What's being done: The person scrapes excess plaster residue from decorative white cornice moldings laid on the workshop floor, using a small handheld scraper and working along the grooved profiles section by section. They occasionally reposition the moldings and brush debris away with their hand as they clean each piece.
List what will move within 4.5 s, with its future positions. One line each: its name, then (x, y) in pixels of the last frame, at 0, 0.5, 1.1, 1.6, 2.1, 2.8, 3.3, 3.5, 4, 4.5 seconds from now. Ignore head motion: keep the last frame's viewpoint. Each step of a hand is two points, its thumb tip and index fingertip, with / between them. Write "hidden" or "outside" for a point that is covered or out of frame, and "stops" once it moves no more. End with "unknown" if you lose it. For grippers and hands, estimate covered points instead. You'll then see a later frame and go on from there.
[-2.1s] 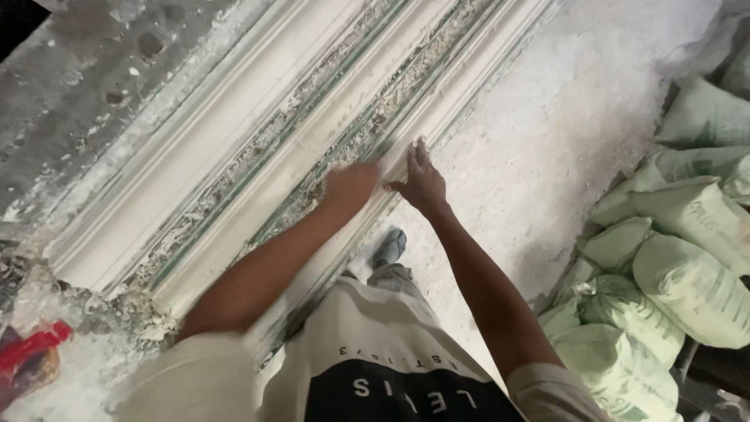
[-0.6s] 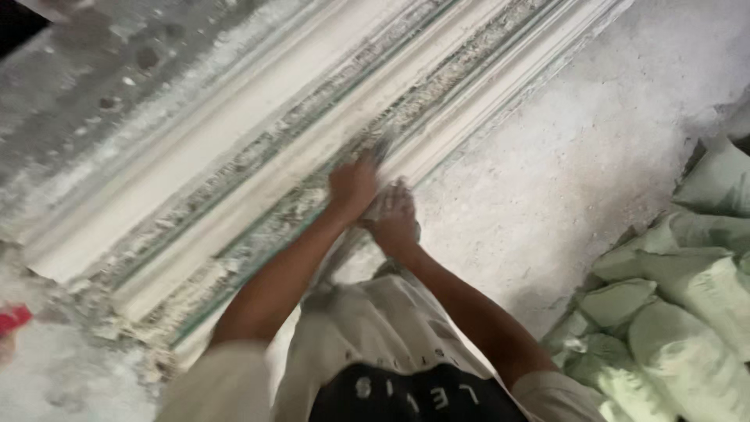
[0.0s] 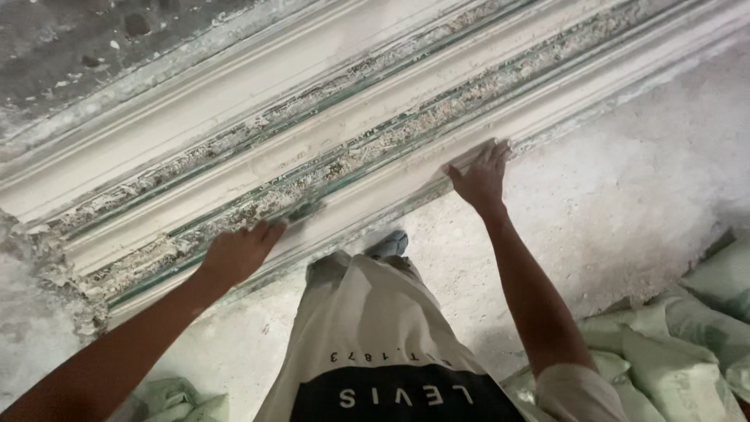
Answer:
small metal hand scraper: (300, 213) (432, 141) (495, 118) (361, 179) (484, 108) (528, 78) (442, 148) (548, 98) (445, 144) (552, 84)
left hand: (279, 234)/(296, 215) (415, 154)/(431, 145) (477, 146)/(474, 138) (335, 197)/(345, 181) (484, 117)/(484, 112) (522, 95)/(521, 74) (422, 170)/(432, 152) (525, 119)/(525, 118) (415, 167)/(432, 146) (539, 101)/(540, 92)
right hand: (438, 166)/(493, 136) (450, 169)/(498, 135) (450, 167)/(492, 137) (447, 168)/(494, 135) (449, 167)/(495, 133) (460, 167)/(495, 138) (529, 114)/(592, 85) (530, 117)/(587, 87) (568, 92)/(634, 59) (572, 95)/(622, 62)

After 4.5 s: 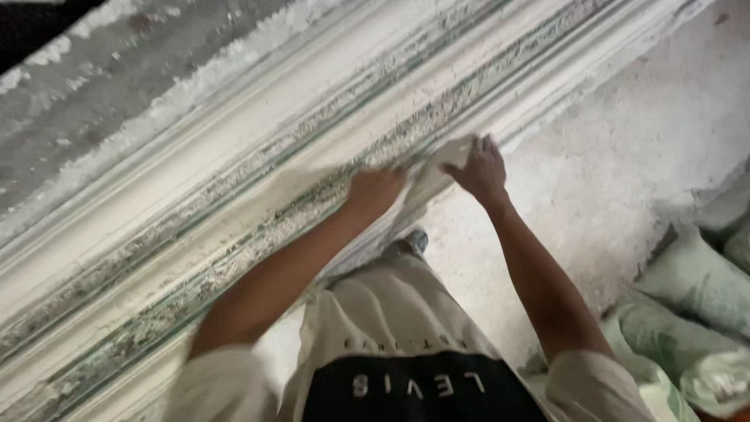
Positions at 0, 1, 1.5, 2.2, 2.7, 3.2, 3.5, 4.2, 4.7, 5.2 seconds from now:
small metal hand scraper: (409, 164) (352, 202) (488, 101) (464, 91) (385, 176) (567, 48) (465, 104) (505, 82) (583, 41) (468, 120)
left hand: (400, 182)/(401, 172) (333, 225)/(344, 203) (479, 122)/(472, 122) (444, 112)/(443, 111) (361, 204)/(371, 185) (552, 63)/(544, 65) (455, 125)/(467, 109) (489, 102)/(500, 87) (562, 65)/(559, 65) (452, 142)/(463, 122)
right hand: (437, 165)/(477, 129) (450, 154)/(488, 117) (454, 150)/(484, 107) (446, 155)/(495, 112) (458, 156)/(504, 114) (473, 160)/(496, 125) (527, 104)/(578, 62) (533, 95)/(584, 56) (534, 98)/(581, 57) (539, 98)/(588, 63)

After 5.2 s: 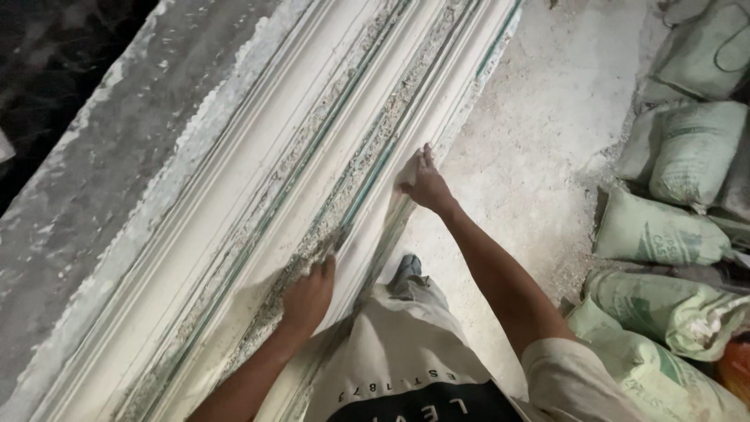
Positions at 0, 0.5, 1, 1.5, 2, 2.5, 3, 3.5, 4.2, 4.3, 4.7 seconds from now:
small metal hand scraper: (335, 243) (389, 141) (342, 210) (388, 127) (434, 89) (383, 168) (405, 127) (447, 61) (432, 62) (436, 57) (392, 130)
left hand: (329, 270)/(332, 247) (391, 150)/(393, 135) (342, 220)/(337, 213) (387, 155)/(388, 132) (427, 114)/(425, 107) (382, 183)/(379, 171) (404, 146)/(402, 142) (443, 85)/(438, 86) (428, 85)/(420, 72) (434, 78)/(430, 75) (400, 140)/(392, 127)
right hand: (394, 188)/(421, 143) (396, 188)/(421, 145) (395, 196)/(419, 160) (440, 150)/(437, 140) (429, 120)/(454, 77) (430, 133)/(457, 85) (433, 134)/(458, 85) (432, 134)/(454, 89) (434, 127)/(458, 76) (437, 129)/(458, 80) (481, 93)/(496, 60)

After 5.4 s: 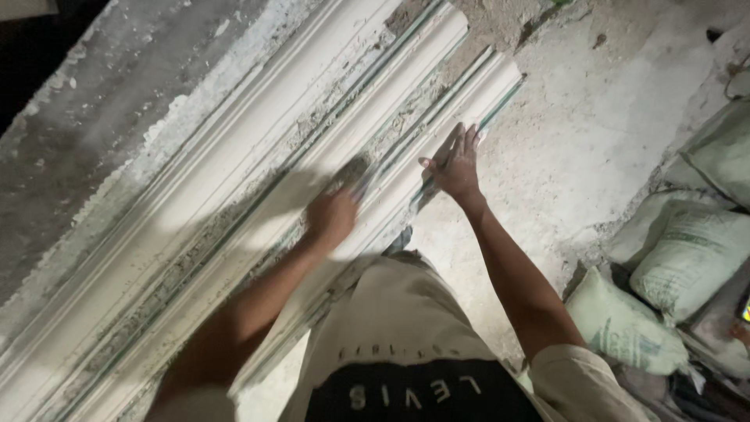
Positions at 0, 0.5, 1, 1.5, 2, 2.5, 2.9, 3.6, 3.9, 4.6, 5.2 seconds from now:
small metal hand scraper: (359, 185) (364, 179) (443, 86) (356, 203) (451, 120) (410, 150) (429, 125) (434, 103) (481, 57) (288, 299) outside
left hand: (367, 195)/(368, 182) (358, 200)/(356, 181) (442, 111)/(436, 109) (339, 228)/(346, 206) (445, 144)/(441, 128) (414, 165)/(414, 160) (430, 147)/(425, 145) (447, 122)/(437, 107) (466, 76)/(462, 74) (301, 324)/(292, 313) outside
right hand: (415, 162)/(463, 121) (420, 164)/(468, 125) (424, 167)/(468, 129) (457, 131)/(479, 111) (453, 136)/(471, 119) (448, 133)/(477, 114) (451, 132)/(478, 114) (454, 136)/(474, 120) (456, 134)/(480, 116) (419, 132)/(435, 103) (213, 414)/(224, 402)

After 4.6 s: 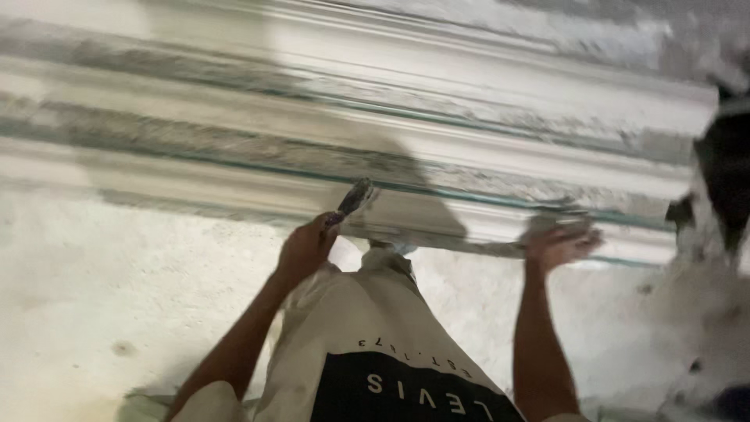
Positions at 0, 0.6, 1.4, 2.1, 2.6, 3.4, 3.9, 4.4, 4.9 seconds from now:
small metal hand scraper: (353, 202) (86, 270) outside outside outside outside outside outside outside
left hand: (343, 227)/(340, 213) (99, 302)/(90, 287) outside outside outside outside outside outside outside
right hand: (563, 217)/(598, 215) (191, 202)/(206, 204) outside outside outside outside outside outside outside

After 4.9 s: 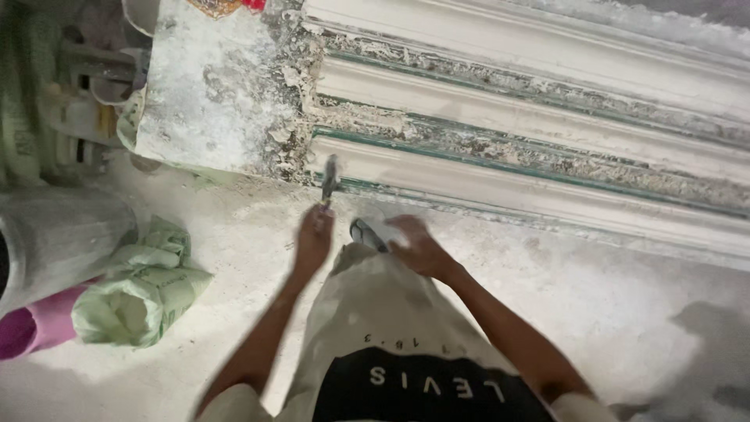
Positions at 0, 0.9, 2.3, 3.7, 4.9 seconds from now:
small metal hand scraper: (329, 183) (397, 178) (378, 185) (436, 196) (441, 198)
left hand: (339, 218)/(331, 205) (359, 174)/(375, 173) (364, 189)/(377, 185) (408, 197)/(420, 194) (428, 206)/(441, 201)
right hand: (392, 244)/(388, 222) (496, 205)/(559, 212) (496, 210)/(562, 217) stops

